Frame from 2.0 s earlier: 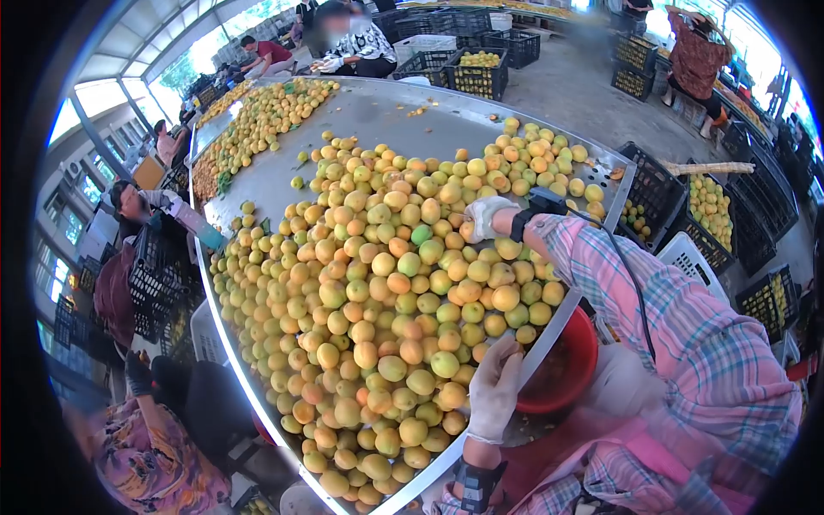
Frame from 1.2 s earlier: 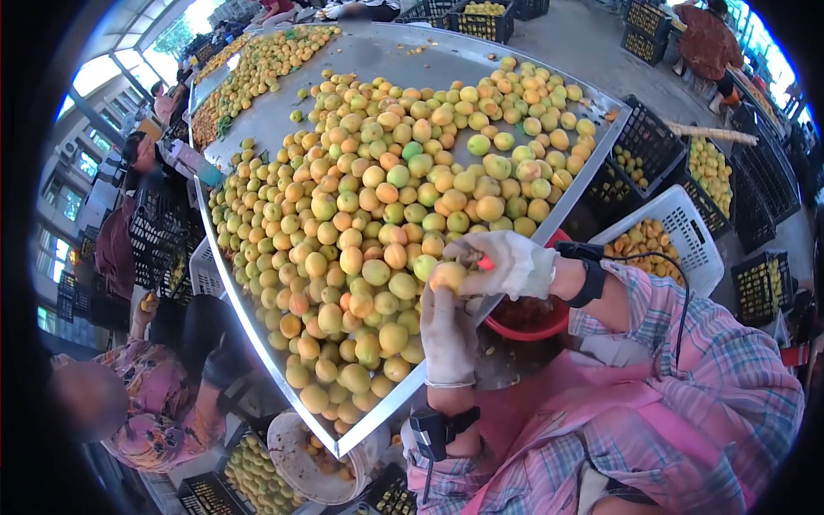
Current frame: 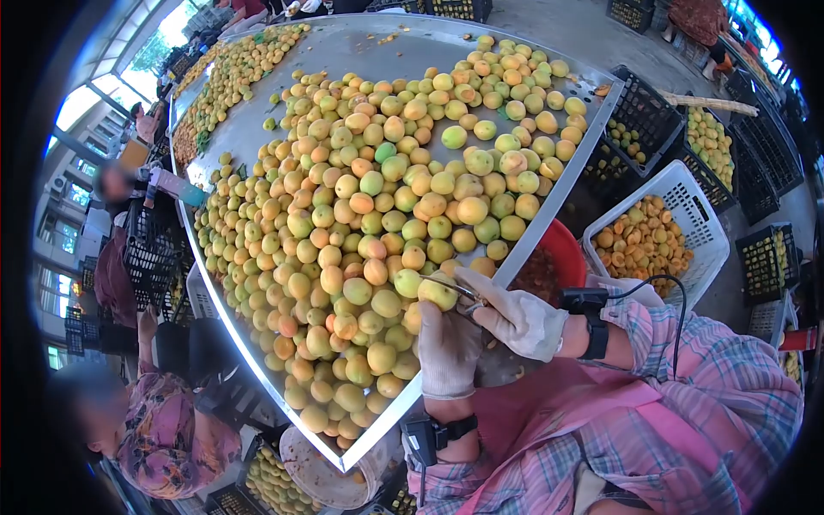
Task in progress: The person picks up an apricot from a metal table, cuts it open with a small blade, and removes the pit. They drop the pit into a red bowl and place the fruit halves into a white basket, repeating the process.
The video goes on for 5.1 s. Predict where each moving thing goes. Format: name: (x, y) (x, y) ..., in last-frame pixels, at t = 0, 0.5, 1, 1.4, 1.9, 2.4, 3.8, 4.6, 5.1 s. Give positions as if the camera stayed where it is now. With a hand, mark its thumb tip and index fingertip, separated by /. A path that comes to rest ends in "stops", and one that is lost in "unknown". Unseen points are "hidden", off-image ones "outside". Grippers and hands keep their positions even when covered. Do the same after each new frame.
red-handled curved knife: (466, 294) (472, 295) (468, 297) (473, 303) (473, 307) (468, 304) (469, 314) (510, 316) (516, 331)
yellow-green apricot with orange blush: (438, 292) (449, 296) (445, 301) (448, 310) (448, 314) (443, 308) (443, 313) (484, 321) (490, 339)
left hand: (420, 304)/(447, 270) (451, 306)/(453, 281) (439, 318)/(449, 282) (457, 320)/(446, 287) (460, 327)/(444, 290) (451, 311)/(438, 286) (464, 314)/(437, 295) (499, 319)/(479, 296) (501, 336)/(496, 317)
right hand: (475, 316)/(465, 261) (478, 315)/(464, 270) (477, 322)/(456, 273) (479, 324)/(454, 278) (479, 326)/(454, 285) (472, 326)/(452, 281) (468, 332)/(447, 289) (500, 321)/(469, 305) (515, 354)/(471, 327)

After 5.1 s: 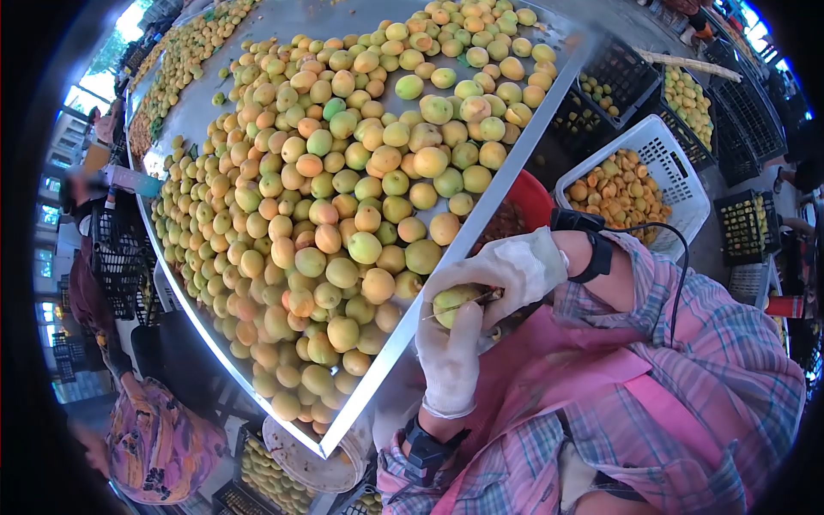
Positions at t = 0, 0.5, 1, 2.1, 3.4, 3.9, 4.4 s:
red-handled curved knife: (487, 296) (468, 291) (499, 188) (527, 188) (479, 268) (497, 323) (598, 239)
yellow-green apricot with orange blush: (457, 306) (432, 296) (423, 306) (462, 328) (456, 315) (456, 306) (456, 298)
left hand: (470, 303)/(463, 280) (439, 300)/(443, 279) (407, 314)/(423, 276) (419, 340)/(480, 295) (474, 290)/(457, 268) (492, 325)/(480, 306) (450, 289)/(461, 264)
right hand: (488, 323)/(434, 295) (464, 318)/(415, 270) (465, 219)/(459, 231) (464, 197)/(437, 238) (426, 281)/(410, 279) (416, 293)/(427, 277) (507, 245)/(482, 248)

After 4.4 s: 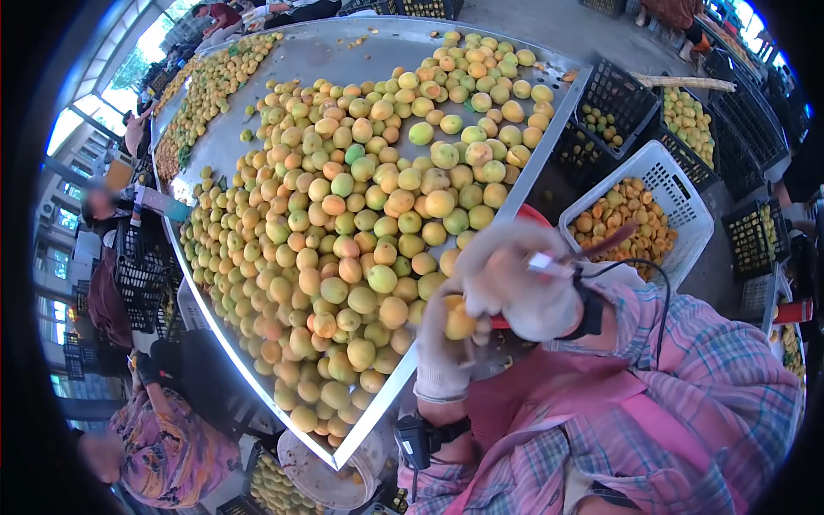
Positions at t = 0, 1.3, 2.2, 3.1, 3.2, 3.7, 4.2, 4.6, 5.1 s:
red-handled curved knife: (556, 263) (440, 313) (448, 294) (599, 233) (650, 217) (572, 248) (432, 301) (490, 205) (503, 223)
yellow-green apricot with orange blush: (457, 319) (420, 346) (408, 320) (562, 229) (627, 188) (526, 270) (400, 314) (423, 311) (450, 297)
left hand: (451, 311)/(462, 291) (427, 339)/(407, 325) (381, 310)/(378, 294) (440, 307)/(440, 263) (446, 314)/(450, 267) (485, 320)/(478, 271) (402, 322)/(403, 290) (434, 312)/(424, 289) (475, 288)/(461, 278)
right hand: (482, 270)/(466, 274) (431, 352)/(428, 343) (433, 311)/(427, 318) (578, 228)/(551, 237) (637, 189)/(611, 187) (550, 257)/(512, 245) (402, 322)/(387, 302) (453, 216)/(431, 221) (457, 218)/(433, 216)

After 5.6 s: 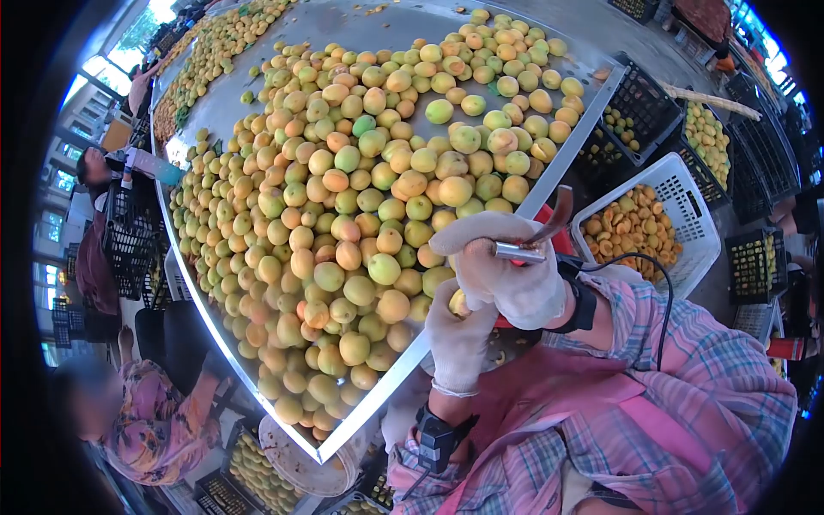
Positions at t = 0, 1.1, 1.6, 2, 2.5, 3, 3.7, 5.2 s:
red-handled curved knife: (525, 248) (527, 217) (500, 281) (513, 325) (523, 313) (468, 297) (444, 316) (539, 283)
yellow-green apricot with orange blush: (461, 304) (479, 318) (481, 334) (484, 360) (488, 356) (426, 325) (413, 324) (415, 349)
left hand: (490, 296)/(475, 283) (488, 307)/(480, 286) (497, 325)/(474, 293) (503, 344)/(493, 309) (516, 349)/(501, 305) (431, 319)/(420, 304) (424, 317)/(410, 303) (418, 343)/(412, 317)
right hand: (457, 265)/(453, 238) (483, 212)/(453, 233) (451, 301)/(448, 303) (460, 350)/(460, 347) (472, 324)/(481, 338) (439, 329)/(426, 296) (432, 328)/(412, 295) (517, 305)/(519, 290)

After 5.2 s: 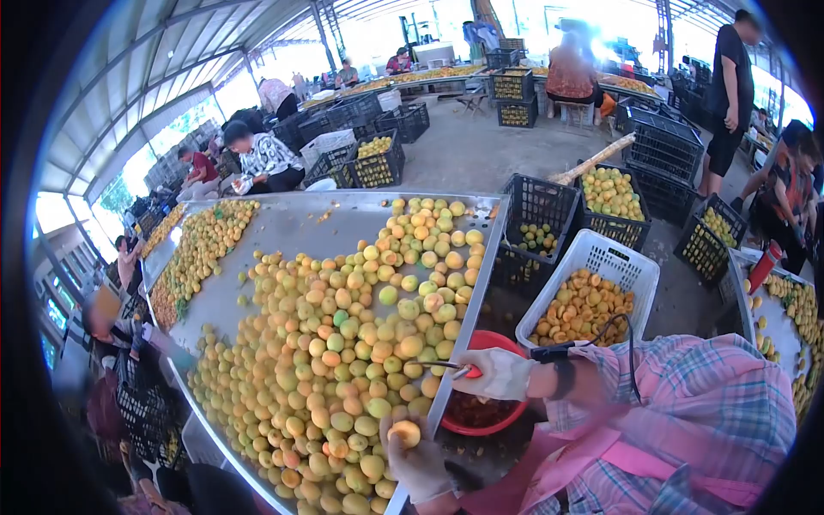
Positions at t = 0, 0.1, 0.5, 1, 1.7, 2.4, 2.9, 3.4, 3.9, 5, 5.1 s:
red-handled curved knife: (463, 371) (461, 388) (480, 362) (532, 308) (331, 346) (340, 373) (355, 378) (340, 394) (338, 384) (407, 397) (406, 394)
yellow-green apricot with orange blush: (404, 435) (421, 427) (471, 384) hidden hidden hidden hidden hidden hidden hidden hidden
yellow-orange apricot: hidden hidden hidden hidden hidden hidden hidden (348, 408) (343, 405) (400, 417) (401, 415)
left hand: (404, 429)/(397, 417) (436, 419)/(427, 415) (430, 420)/(433, 392) (406, 422)/(415, 403) (385, 429)/(391, 412) (362, 436)/(367, 419) (381, 430)/(389, 418) (375, 439)/(383, 428) (369, 443)/(373, 430) (410, 414)/(393, 404) (412, 413)/(394, 403)
right hand: (452, 386)/(456, 381) (451, 403)/(455, 398) (478, 380)/(475, 369) (531, 321)/(532, 315) (334, 361)/(335, 354) (345, 390)/(327, 366) (358, 394)/(354, 387) (347, 406)/(345, 394) (346, 409)/(346, 397) (422, 410)/(403, 401) (416, 405)/(401, 393)

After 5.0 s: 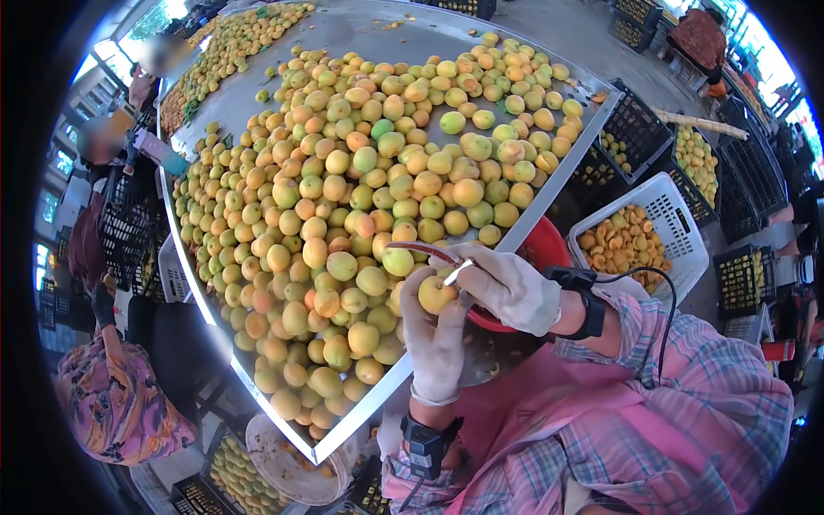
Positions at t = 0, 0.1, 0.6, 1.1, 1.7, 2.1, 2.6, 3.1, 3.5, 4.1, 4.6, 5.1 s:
red-handled curved knife: (457, 268) (462, 266) (461, 272) (455, 294) (461, 296) (464, 290) (464, 296) (481, 267) (462, 285) (441, 317) (437, 344) (450, 342)
yellow-orange apricot: (438, 295) (442, 294) (445, 300) (438, 318) (444, 320) (450, 312) (446, 307) (448, 311) (447, 324) (405, 348) (390, 347) (408, 340)
left hand: (461, 300)/(432, 271) (465, 299)/(433, 270) (471, 305)/(440, 273) (461, 324)/(429, 294) (466, 326)/(436, 298) (464, 316)/(450, 295) (471, 312)/(442, 285) (475, 324)/(442, 282) (477, 335)/(440, 295) (424, 362)/(396, 317) (397, 364)/(392, 322) (413, 353)/(410, 317)
right hand: (467, 293)/(452, 274) (469, 286)/(457, 262) (465, 297)/(460, 265) (450, 311)/(440, 274) (461, 310)/(448, 279) (472, 307)/(463, 288) (477, 284)/(478, 322) (482, 301)/(466, 288) (457, 312)/(451, 311) (448, 361)/(432, 341) (437, 363)/(421, 332) (451, 360)/(452, 338)

